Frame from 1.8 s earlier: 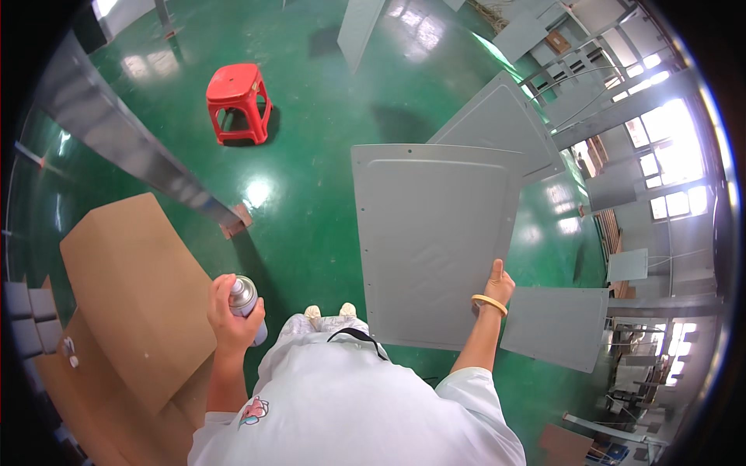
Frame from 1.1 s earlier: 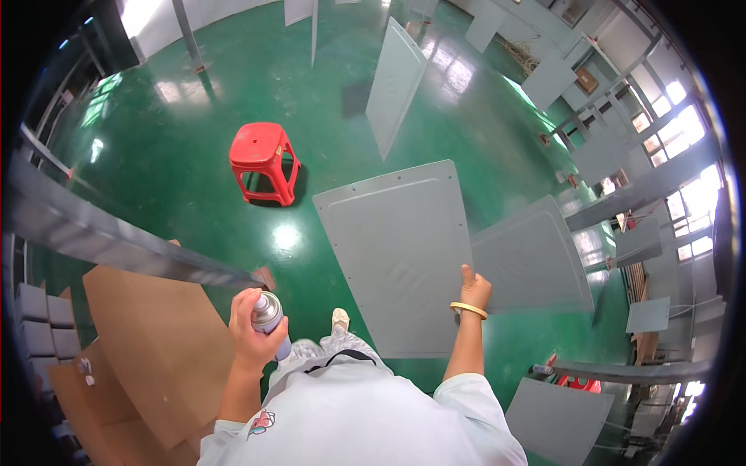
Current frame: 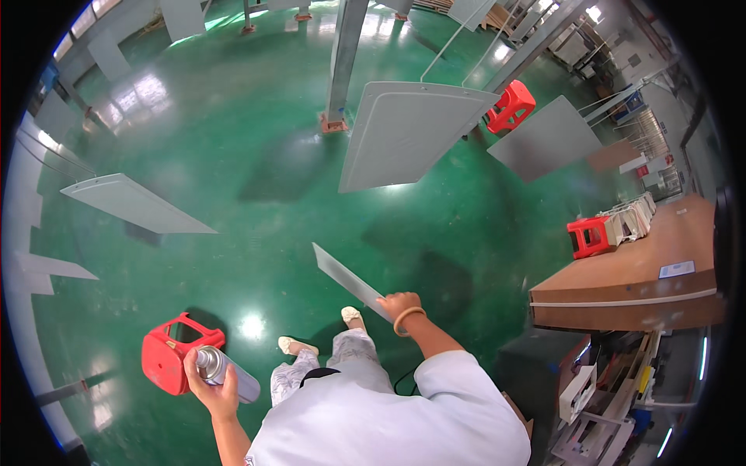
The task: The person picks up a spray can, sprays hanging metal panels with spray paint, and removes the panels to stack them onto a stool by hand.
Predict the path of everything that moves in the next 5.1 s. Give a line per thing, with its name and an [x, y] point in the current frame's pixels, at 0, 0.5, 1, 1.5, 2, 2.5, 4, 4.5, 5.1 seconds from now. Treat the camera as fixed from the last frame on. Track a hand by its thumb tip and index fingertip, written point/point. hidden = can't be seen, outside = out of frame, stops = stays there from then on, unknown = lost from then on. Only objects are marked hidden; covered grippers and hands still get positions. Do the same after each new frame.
spray paint can: [226, 373] [313, 346] [302, 364] [279, 407] [253, 419] [246, 428] [235, 437] [228, 432] [210, 402]
gray embossed metal panel: [352, 283] [401, 295] [394, 295] [378, 292] [295, 305] [140, 328] [143, 355] [153, 351] [159, 356]
left hand: [227, 369]/[193, 350] [318, 346]/[291, 319] [307, 362]/[288, 340] [281, 397]/[246, 390] [250, 409]/[222, 410] [237, 420]/[221, 431] [231, 431]/[229, 446] [225, 425]/[220, 440] [207, 394]/[191, 402]
right hand: [378, 302]/[389, 305] [426, 324]/[435, 328] [421, 327]/[429, 330] [411, 312]/[421, 313] [350, 311]/[363, 308] [215, 300]/[226, 296] [162, 312]/[171, 315] [173, 315]/[185, 307] [285, 272]/[303, 279]

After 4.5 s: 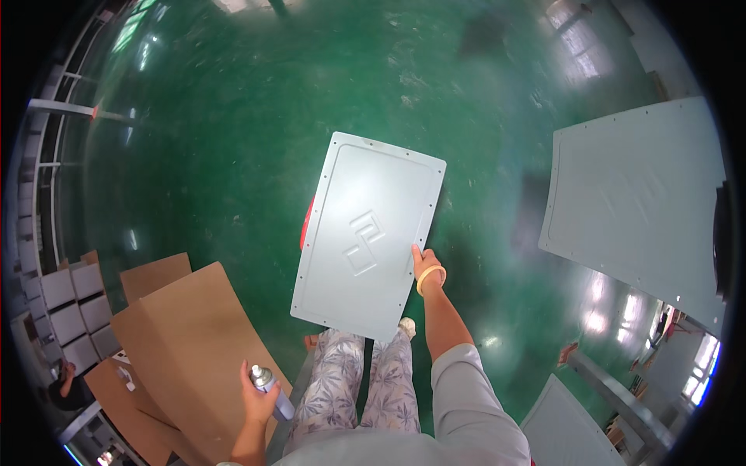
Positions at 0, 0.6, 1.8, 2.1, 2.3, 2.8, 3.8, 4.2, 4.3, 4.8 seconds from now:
spray paint can: [272, 391] [323, 405] outside hidden hidden hidden outside outside outside outside
gray embossed metal panel: [368, 235] [351, 272] stops
gray embossed metal panel: [563, 429] [563, 429] [538, 425] [511, 443] [500, 451] outside outside outside outside outside
left hand: [279, 385]/[246, 361] [334, 402]/[308, 370] outside unknown
right hand: [421, 248]/[428, 258] [459, 412]/[449, 421] outside outside outside outside outside outside outside outside

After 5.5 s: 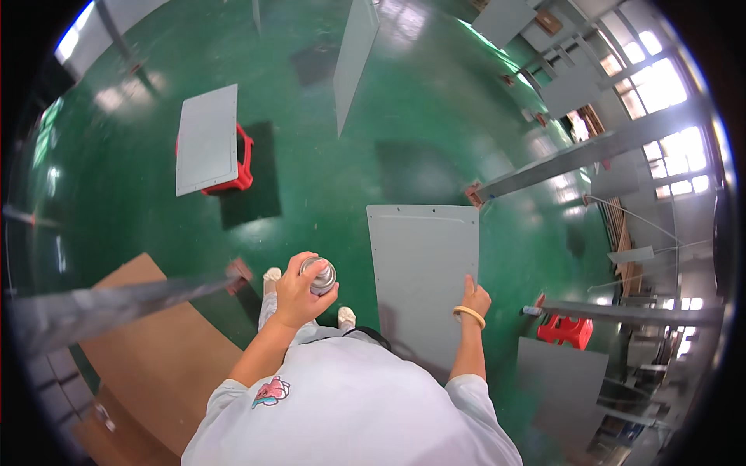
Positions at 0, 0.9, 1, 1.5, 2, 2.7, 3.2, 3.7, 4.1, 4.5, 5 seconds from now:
spray paint can: [317, 277] [364, 317] [370, 321] [370, 325] [374, 332] [382, 340] [388, 342] [400, 348] [392, 351] [379, 355] [384, 364]
gray embossed metal panel: [424, 283] [448, 310] [448, 310] [446, 307] [450, 305] [451, 305] [451, 306] [450, 310] [451, 314] [460, 318] [464, 321]
left hand: [333, 284]/[324, 264] [374, 321]/[372, 306] [379, 325]/[379, 310] [380, 329]/[381, 315] [383, 336]/[384, 321] [391, 344]/[394, 330] [398, 346]/[401, 334] [407, 353]/[414, 341] [401, 354]/[405, 342] [390, 357]/[390, 348] [394, 366]/[396, 357]
right hand: [467, 276]/[469, 294] [487, 300]/[489, 314] [487, 299]/[488, 314] [487, 296]/[489, 309] [490, 295]/[493, 312] [491, 297]/[495, 314] [492, 299]/[495, 314] [491, 301]/[491, 313] [494, 306]/[493, 319] [509, 319]/[507, 334] [509, 320]/[506, 337]

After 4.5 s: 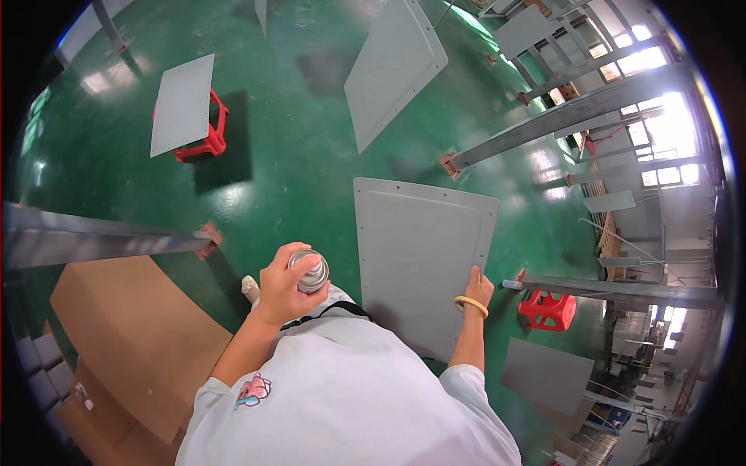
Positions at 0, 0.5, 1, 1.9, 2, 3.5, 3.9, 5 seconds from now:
spray paint can: [309, 271] [315, 284] [348, 290] [190, 279] [185, 277] [197, 126] [143, 81] [101, 87]
gray embossed metal panel: [420, 263] [426, 269] [443, 292] [337, 249] [330, 246] [308, 96] [263, 81] outside
left hand: [325, 280]/[318, 258] [330, 292]/[327, 273] [357, 303]/[363, 282] [204, 281]/[172, 237] [197, 280]/[167, 236] [205, 133]/[199, 111] [147, 84]/[141, 71] [97, 85]/[99, 82]
right hand: [474, 264]/[474, 285] [475, 267]/[474, 289] [484, 298]/[480, 316] [401, 283]/[404, 292] [395, 281]/[397, 292] [384, 143]/[379, 168] [338, 139]/[341, 154] [219, 12]/[219, 35]

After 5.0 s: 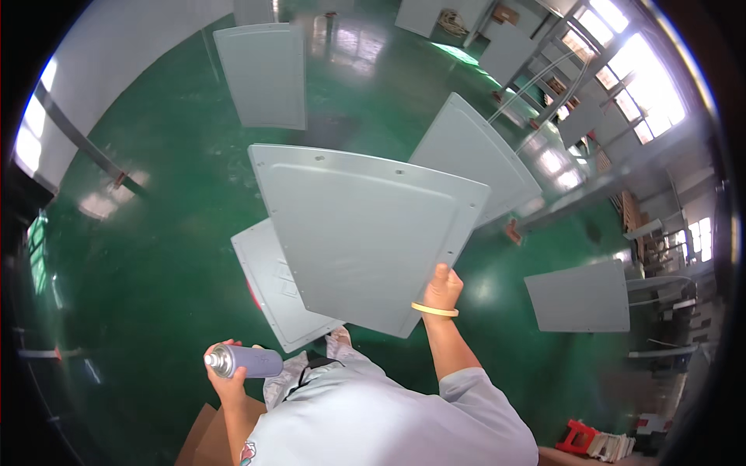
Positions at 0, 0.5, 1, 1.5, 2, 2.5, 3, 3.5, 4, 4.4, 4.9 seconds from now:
spray paint can: [245, 361] [172, 321] [192, 323] [207, 329] [209, 329] [211, 331] [253, 342] [304, 353] [407, 305] [425, 301] [454, 308]
gray embossed metal panel: [361, 233] [274, 283] [281, 285] [289, 278] [292, 277] stops
gray embossed metal panel: [580, 298] [580, 298] [580, 298] [580, 298] [580, 298] [580, 298] [580, 298] [580, 298] [580, 298] [521, 239] [522, 281]
left hand: [244, 368]/[219, 344] [177, 326]/[166, 302] [194, 329]/[189, 308] [210, 337]/[203, 315] [212, 338]/[205, 314] [216, 341]/[208, 317] [255, 351]/[254, 319] [305, 366]/[308, 327] [414, 324]/[400, 283] [432, 318]/[421, 278] [463, 324]/[454, 286]
right hand: [439, 261]/[431, 278] [382, 333]/[369, 325] [350, 325]/[335, 327] [340, 308]/[329, 315] [328, 312]/[332, 319] [326, 324]/[334, 331] [354, 393]/[356, 400] [439, 375]/[430, 378] [521, 271]/[529, 280] [525, 277]/[512, 288] [546, 312]/[538, 320]

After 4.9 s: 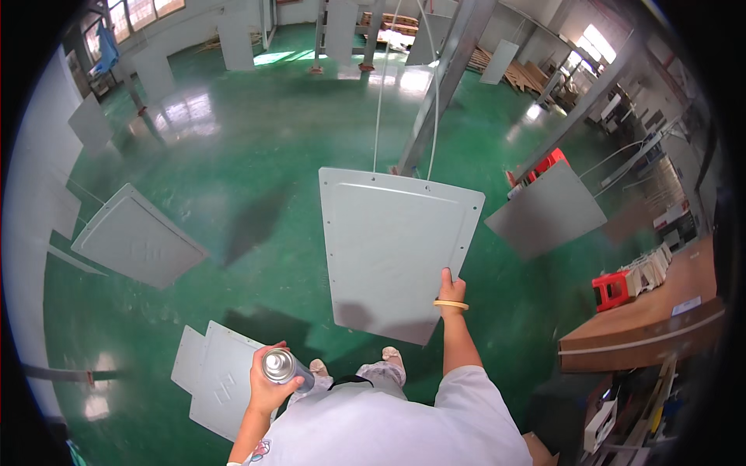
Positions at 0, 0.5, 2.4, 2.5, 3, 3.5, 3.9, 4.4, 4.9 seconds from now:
spray paint can: [287, 370] [396, 341] hidden hidden [577, 197] [564, 182] [508, 253] [478, 333] [430, 376]
gray embossed metal panel: [394, 254] [435, 254] [496, 303] [499, 306] [501, 297] [498, 299] [517, 313] [499, 317] [466, 313]
left hand: [306, 379]/[276, 349] [413, 343]/[372, 314] [602, 158]/[586, 135] [608, 160]/[595, 138] [615, 173]/[598, 129] [596, 161]/[580, 128] [525, 250]/[500, 188] [485, 333]/[485, 311] [424, 365]/[391, 333]
right hand: [442, 268]/[444, 276] [483, 253]/[483, 261] [484, 302]/[476, 320] [486, 304]/[476, 321] [515, 318]/[508, 331] [535, 315]/[530, 321] [548, 327]/[543, 340] [530, 313]/[532, 329] [498, 304]/[503, 312]

